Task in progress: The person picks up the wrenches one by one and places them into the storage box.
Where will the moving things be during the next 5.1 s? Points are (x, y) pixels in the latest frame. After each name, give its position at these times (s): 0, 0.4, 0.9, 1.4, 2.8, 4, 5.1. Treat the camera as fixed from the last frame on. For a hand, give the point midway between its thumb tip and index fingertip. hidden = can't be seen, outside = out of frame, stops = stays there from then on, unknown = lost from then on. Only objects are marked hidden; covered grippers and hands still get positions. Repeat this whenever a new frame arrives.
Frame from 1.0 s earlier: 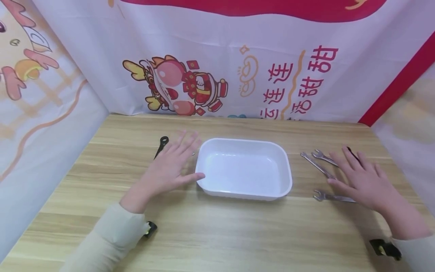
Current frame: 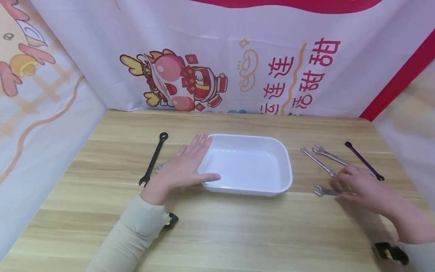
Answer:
medium silver open-end wrench: (341, 193) (342, 193) (342, 194) (343, 193) (337, 166) (279, 152) (249, 175)
right hand: (328, 191) (330, 193) (331, 194) (330, 193) (324, 170) (267, 153) (238, 177)

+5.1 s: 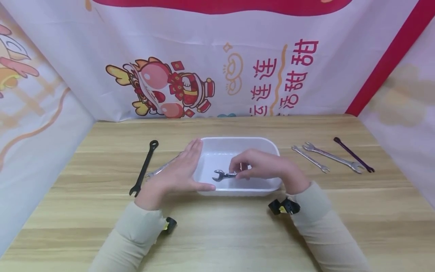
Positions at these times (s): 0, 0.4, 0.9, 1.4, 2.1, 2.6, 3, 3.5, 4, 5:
right hand: (229, 178) (231, 181) (231, 183) (232, 185) (233, 184) (232, 182) (233, 179) (237, 169) (245, 158) (275, 140)

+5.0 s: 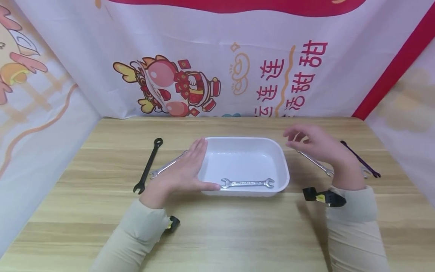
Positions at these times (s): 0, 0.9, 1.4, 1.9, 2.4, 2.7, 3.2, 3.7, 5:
right hand: (281, 141) (293, 148) (305, 157) (303, 156) (304, 159) (303, 161) (301, 162) (299, 162) (296, 162)

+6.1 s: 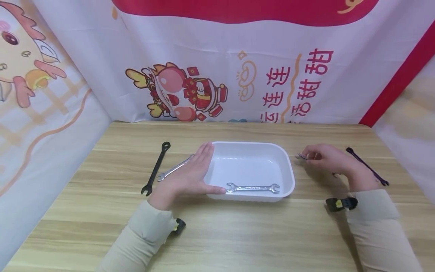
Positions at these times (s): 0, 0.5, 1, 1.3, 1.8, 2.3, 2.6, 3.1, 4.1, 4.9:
small silver open-end wrench: (317, 165) (314, 160) (312, 157) (311, 157) (307, 153) (301, 152) (295, 153) (287, 155) (262, 168) (260, 174)
right hand: (299, 161) (297, 156) (294, 153) (293, 153) (290, 150) (283, 149) (278, 152) (269, 155) (247, 170) (244, 177)

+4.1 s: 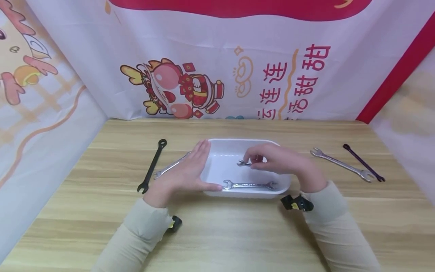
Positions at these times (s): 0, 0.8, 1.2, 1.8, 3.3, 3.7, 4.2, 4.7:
small silver open-end wrench: (259, 165) (257, 171) (256, 174) (256, 176) stops
right hand: (243, 167) (241, 174) (240, 176) (241, 178) (246, 174) (250, 168) (257, 162) (269, 152)

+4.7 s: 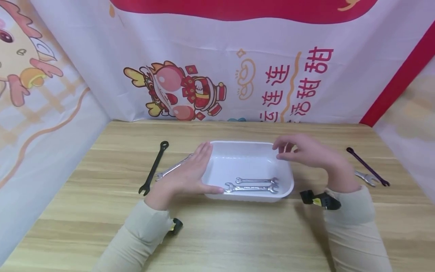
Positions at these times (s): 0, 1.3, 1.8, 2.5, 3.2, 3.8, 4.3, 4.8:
right hand: (271, 155) (303, 150) (316, 147) (324, 156) (329, 164) stops

